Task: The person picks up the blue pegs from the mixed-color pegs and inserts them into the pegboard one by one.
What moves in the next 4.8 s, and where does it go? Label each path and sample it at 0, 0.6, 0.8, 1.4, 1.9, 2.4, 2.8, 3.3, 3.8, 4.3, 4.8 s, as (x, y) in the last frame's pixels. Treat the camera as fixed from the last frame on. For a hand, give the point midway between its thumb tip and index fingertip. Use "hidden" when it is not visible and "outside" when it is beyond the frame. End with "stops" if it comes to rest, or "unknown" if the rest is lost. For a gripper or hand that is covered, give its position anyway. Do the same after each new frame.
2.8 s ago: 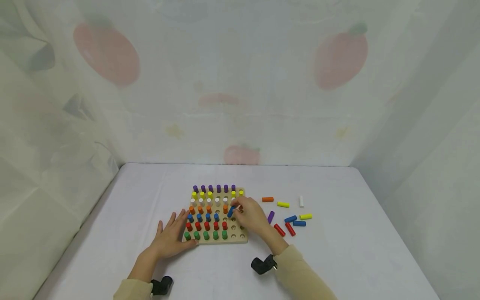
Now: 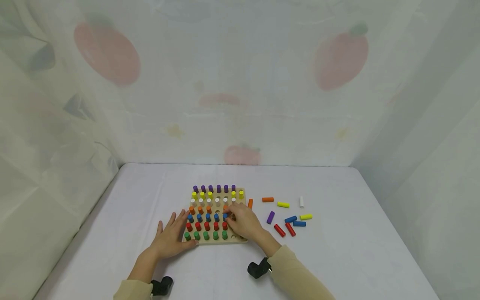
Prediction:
right hand: (219, 218) (220, 217) (221, 216) (235, 213) (250, 213) (266, 212) (278, 214) (289, 218) (294, 223) (294, 226) (293, 228)

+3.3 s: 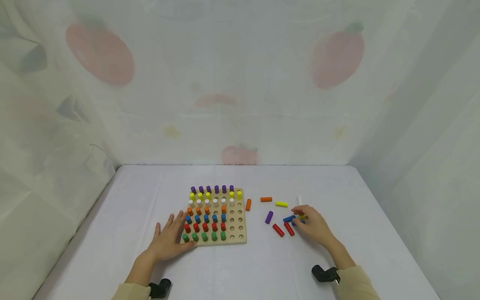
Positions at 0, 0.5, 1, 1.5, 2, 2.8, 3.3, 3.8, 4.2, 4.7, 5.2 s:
blue peg: (294, 223) (294, 223) (298, 224) (298, 224) (298, 223) (297, 218) (294, 214) (285, 212) (274, 210) (265, 207) (256, 209)
right hand: (288, 217) (293, 222) (293, 225) (292, 227) (292, 227) (293, 221) (289, 217) (281, 215) (269, 214) (259, 211) (249, 212)

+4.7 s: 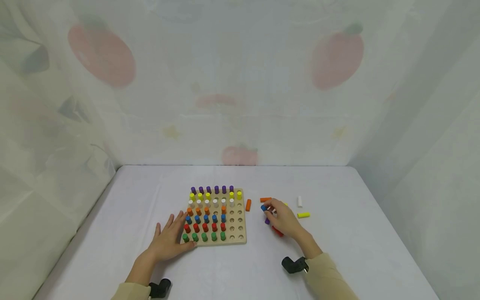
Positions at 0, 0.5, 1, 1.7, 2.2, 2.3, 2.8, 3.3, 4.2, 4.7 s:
blue peg: (265, 208) (256, 209) (246, 210) (237, 213) (233, 215) stops
right hand: (259, 212) (249, 212) (239, 213) (230, 216) (226, 218) stops

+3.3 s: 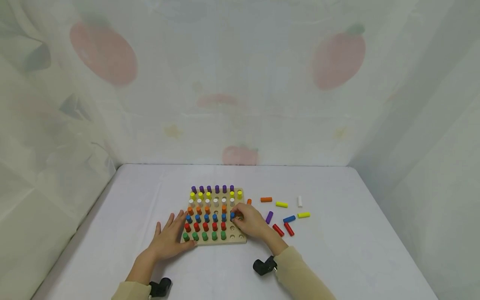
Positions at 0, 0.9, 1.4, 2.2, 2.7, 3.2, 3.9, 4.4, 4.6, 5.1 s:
right hand: (226, 218) (226, 218) (226, 219) (238, 213) (252, 214) (264, 213) (278, 215) (283, 217) stops

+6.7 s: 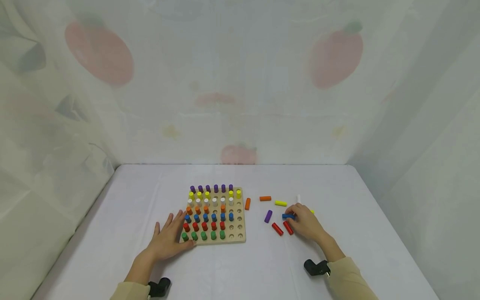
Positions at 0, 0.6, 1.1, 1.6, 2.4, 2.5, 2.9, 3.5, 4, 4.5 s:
blue peg: (288, 216) (285, 214) (277, 210) (268, 207) (255, 207) (253, 208) (249, 209) (242, 212) stops
right hand: (282, 219) (279, 216) (270, 212) (261, 210) (246, 210) (245, 210) (241, 211) (235, 214) stops

